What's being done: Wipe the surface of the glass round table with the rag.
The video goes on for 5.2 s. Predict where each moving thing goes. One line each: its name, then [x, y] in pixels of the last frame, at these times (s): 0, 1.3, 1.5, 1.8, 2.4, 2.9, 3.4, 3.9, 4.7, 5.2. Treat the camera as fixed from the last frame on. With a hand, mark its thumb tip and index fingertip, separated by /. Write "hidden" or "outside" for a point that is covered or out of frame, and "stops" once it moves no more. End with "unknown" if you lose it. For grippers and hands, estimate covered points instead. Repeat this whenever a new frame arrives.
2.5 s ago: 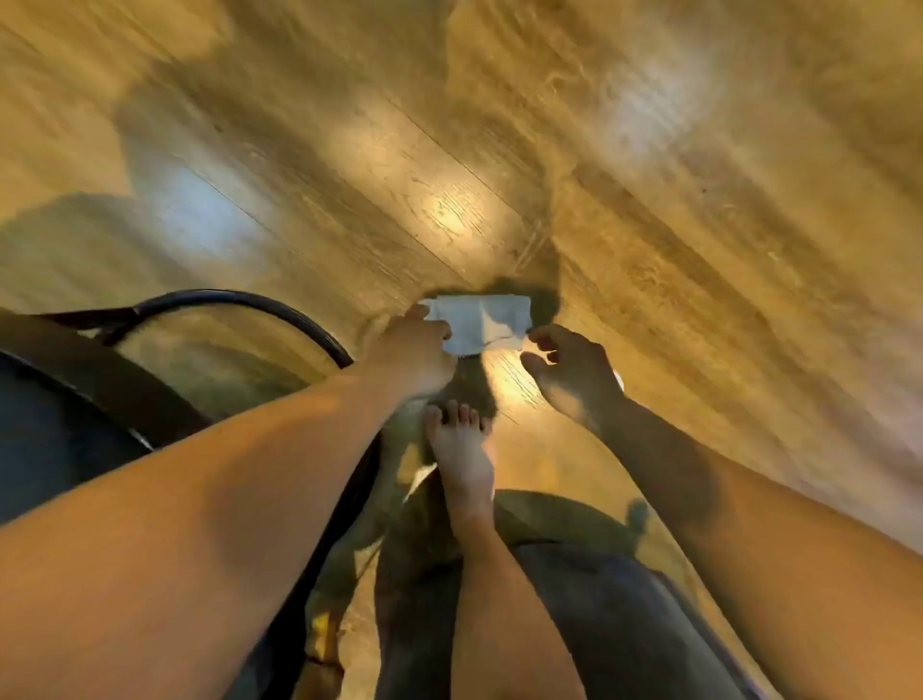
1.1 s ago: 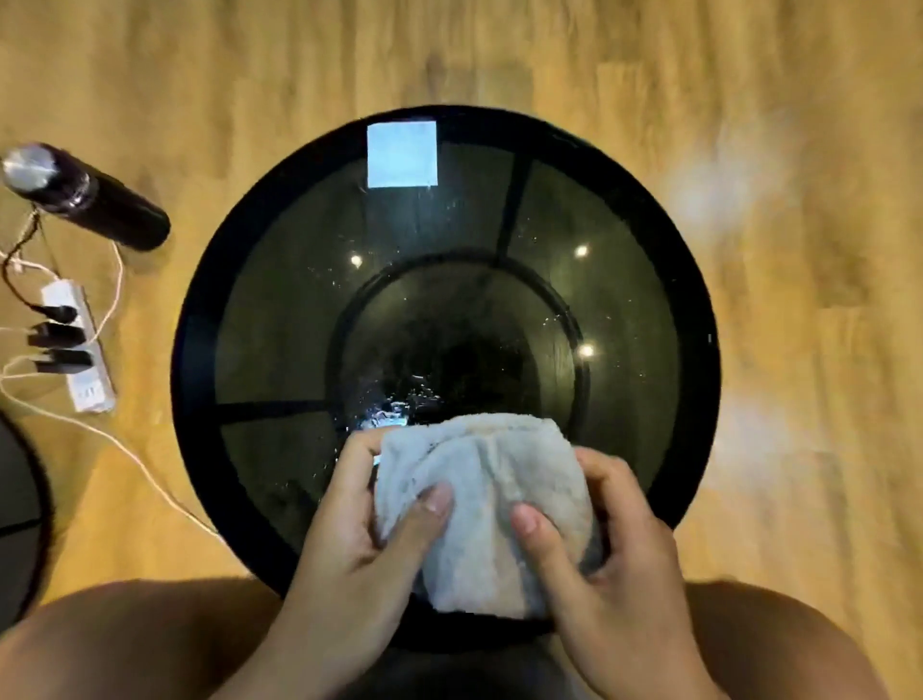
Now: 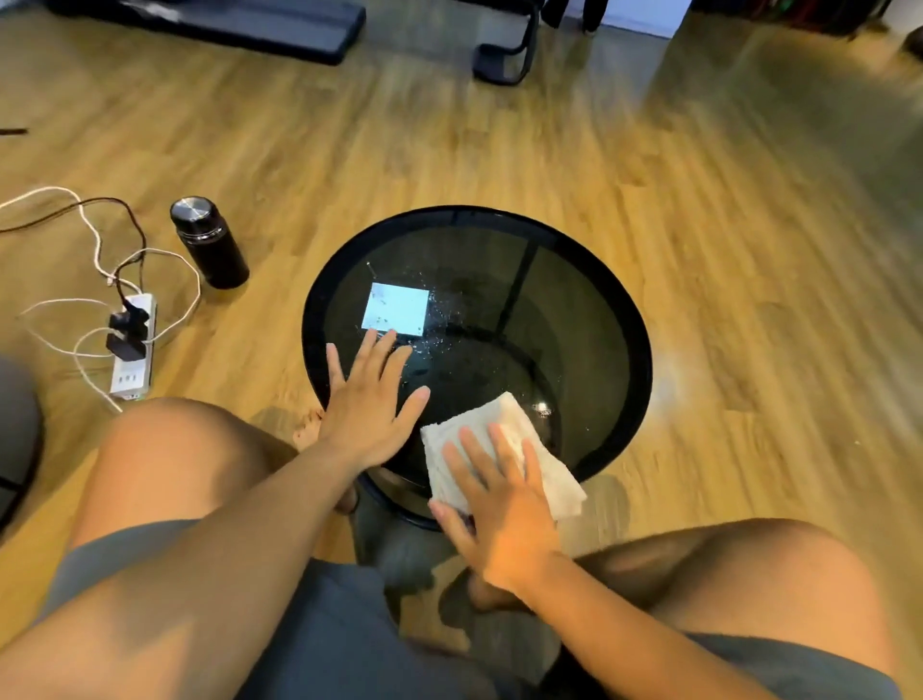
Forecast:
light grey cloth rag: [498, 455] [607, 341] [569, 340] [426, 417] [521, 360] [589, 345] [410, 423] [615, 361] [658, 411] [435, 481]
left hand: [426, 387]/[408, 349] [426, 385]/[412, 354] [425, 379]/[409, 350] [400, 363]/[389, 336] [382, 353]/[366, 328] [392, 359]/[374, 327] stops
right hand: [448, 508]/[457, 461] [615, 364]/[614, 345] [568, 359]/[575, 362] [406, 452]/[402, 438] [504, 395]/[514, 379] [597, 354]/[596, 338] [405, 457]/[404, 429] [611, 371]/[616, 359] [661, 414]/[653, 410] [432, 489]/[417, 469]

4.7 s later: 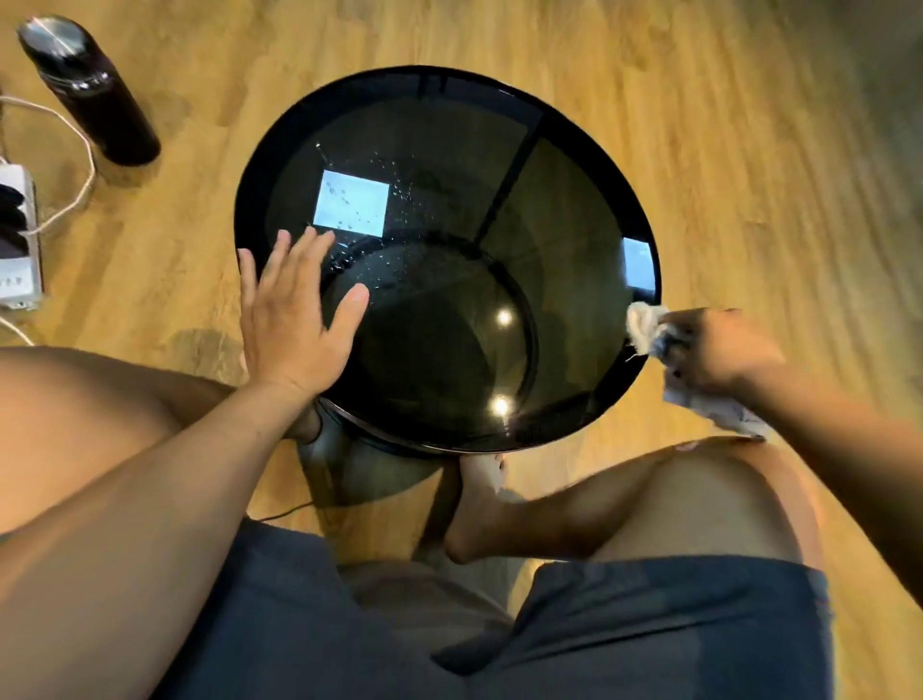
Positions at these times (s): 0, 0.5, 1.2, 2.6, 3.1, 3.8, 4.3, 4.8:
light grey cloth rag: [666, 351] [418, 435] [613, 275] [580, 293] [359, 389] [257, 175] [393, 392] [319, 110]
left hand: [356, 284]/[327, 238] [357, 287]/[330, 242] [363, 286]/[335, 241] [306, 253]/[279, 212] [219, 218]/[230, 191] [245, 207]/[221, 190] [269, 222]/[240, 189] [283, 216]/[254, 189]
right hand: [669, 354]/[659, 349] [415, 443]/[395, 418] [614, 241]/[611, 240] [581, 294]/[581, 281] [370, 416]/[358, 383] [251, 184]/[263, 163] [393, 391]/[384, 368] [305, 87]/[322, 80]

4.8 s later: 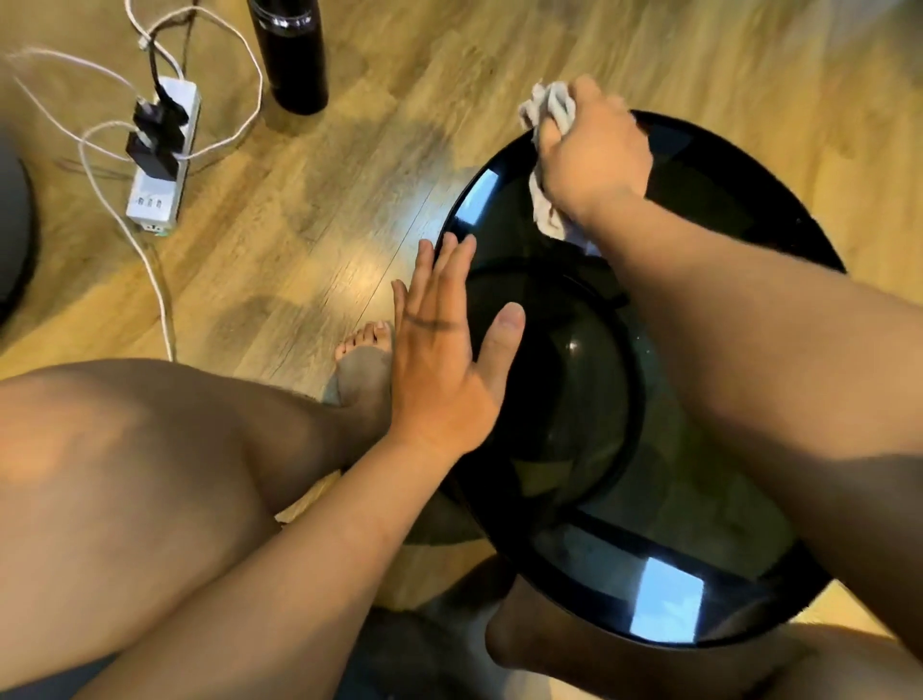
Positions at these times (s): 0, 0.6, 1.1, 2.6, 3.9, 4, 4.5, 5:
light grey cloth rag: [548, 144] [696, 501] [537, 391] [696, 602] [766, 605] [756, 595] [684, 513] [671, 204]
left hand: [513, 303]/[470, 240] [590, 407]/[574, 316] [566, 379]/[545, 296] [559, 370]/[532, 297] [779, 529]/[816, 539] [769, 509]/[813, 505] [592, 395]/[578, 315] [591, 428]/[585, 335]
right hand: [548, 117]/[564, 111] [697, 530]/[696, 485] [535, 434]/[540, 422] [710, 583]/[726, 558] [843, 574]/[814, 543] [826, 572]/[823, 526] [617, 526]/[646, 450] [629, 201]/[646, 152]

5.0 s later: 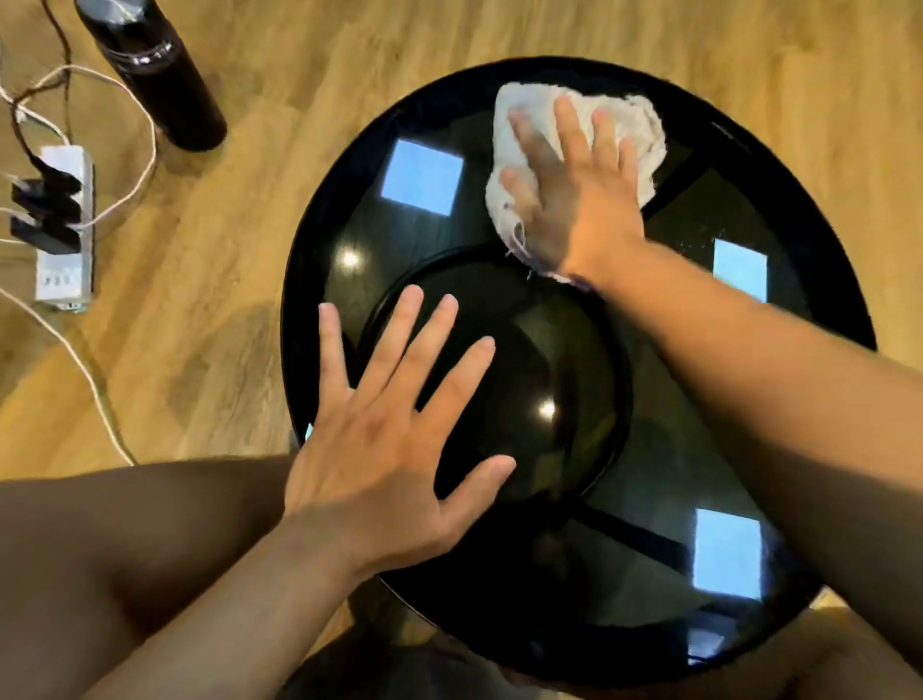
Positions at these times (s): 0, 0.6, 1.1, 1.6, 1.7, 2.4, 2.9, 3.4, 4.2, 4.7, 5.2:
light grey cloth rag: [570, 159] [583, 233] [657, 474] [622, 97] [632, 114] [699, 199] [749, 168] [655, 584] [663, 482] [731, 531] [448, 319]
left hand: [501, 450]/[479, 340] [478, 415]/[456, 323] [502, 452]/[489, 348] [504, 453]/[484, 352] [503, 448]/[483, 354] [505, 450]/[473, 356] [496, 431]/[461, 349] [507, 424]/[469, 329] [447, 384]/[407, 288] [410, 368]/[371, 275] [421, 395]/[389, 283]
right hand: [518, 167]/[528, 105] [542, 277]/[527, 223] [603, 487]/[588, 410] [594, 116]/[589, 74] [603, 157]/[597, 119] [679, 219]/[669, 183] [755, 195]/[740, 179] [620, 631]/[618, 552] [653, 514]/[663, 466] [730, 564]/[710, 499] [384, 402]/[379, 375]

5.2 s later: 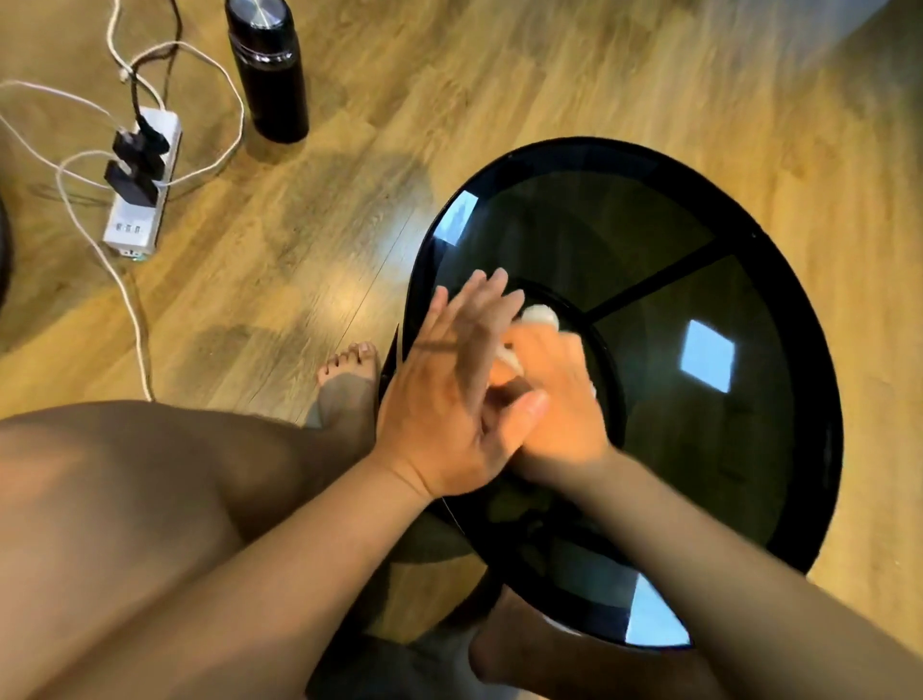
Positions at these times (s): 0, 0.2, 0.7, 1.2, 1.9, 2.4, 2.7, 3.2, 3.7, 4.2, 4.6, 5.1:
light grey cloth rag: [537, 329] [529, 206] [450, 224] [528, 510] [536, 248] [626, 303] [672, 166] [528, 568] outside outside outside [718, 519]
left hand: [538, 377]/[514, 290] [540, 382]/[512, 296] [534, 358]/[502, 267] [548, 388]/[520, 296] [542, 379]/[512, 292] [541, 384]/[517, 307] [537, 382]/[517, 307] [532, 372]/[514, 310] [780, 678]/[752, 652] outside outside [583, 446]/[551, 355]
right hand: [470, 386]/[468, 364] [534, 208]/[525, 184] [446, 264]/[447, 252] [528, 528]/[499, 508] [530, 295]/[528, 268] [623, 318]/[604, 298] [664, 163]/[652, 155] [500, 616]/[483, 562] outside/[845, 654] outside/[726, 624] outside [659, 521]/[702, 466]

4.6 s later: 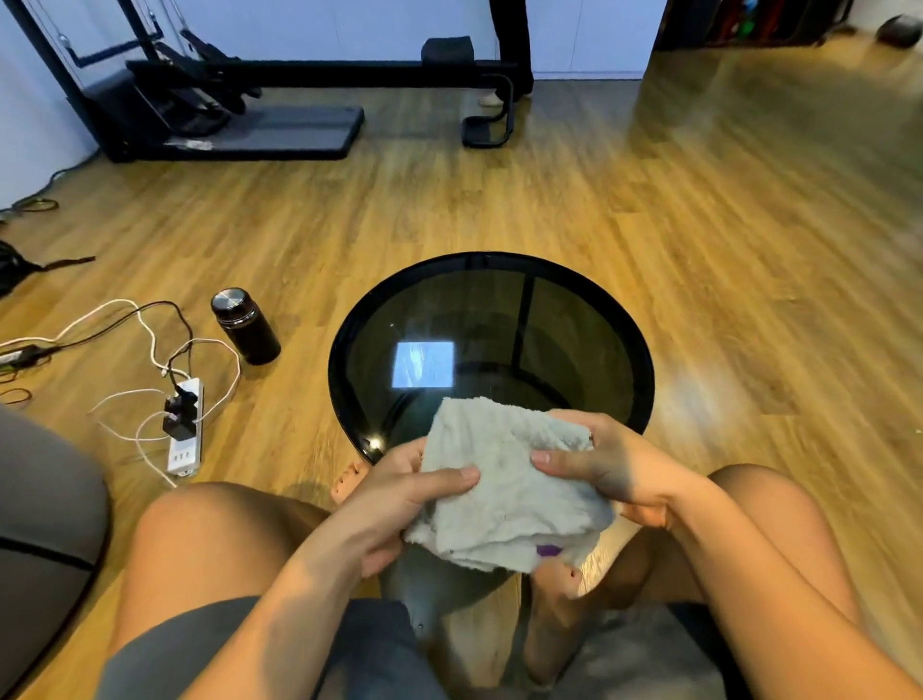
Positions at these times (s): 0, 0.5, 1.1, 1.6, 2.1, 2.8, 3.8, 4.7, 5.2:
light grey cloth rag: [508, 483] [552, 414] [543, 283] [515, 413] [491, 348] [472, 367] [565, 405] [538, 354] [379, 295]
left hand: [480, 478]/[486, 454] [433, 403]/[410, 373] [423, 407]/[400, 376] [418, 399]/[397, 371] [416, 400]/[398, 372] [412, 398]/[399, 373] [351, 372]/[331, 355] [340, 372]/[318, 362] [340, 382]/[323, 372]
right hand: [532, 458]/[518, 438] [510, 429]/[534, 392] [513, 292]/[526, 271] [490, 465]/[490, 428] [463, 357]/[467, 330] [451, 397]/[452, 388] [522, 415]/[543, 389] [519, 376]/[522, 384] [389, 302]/[387, 299]

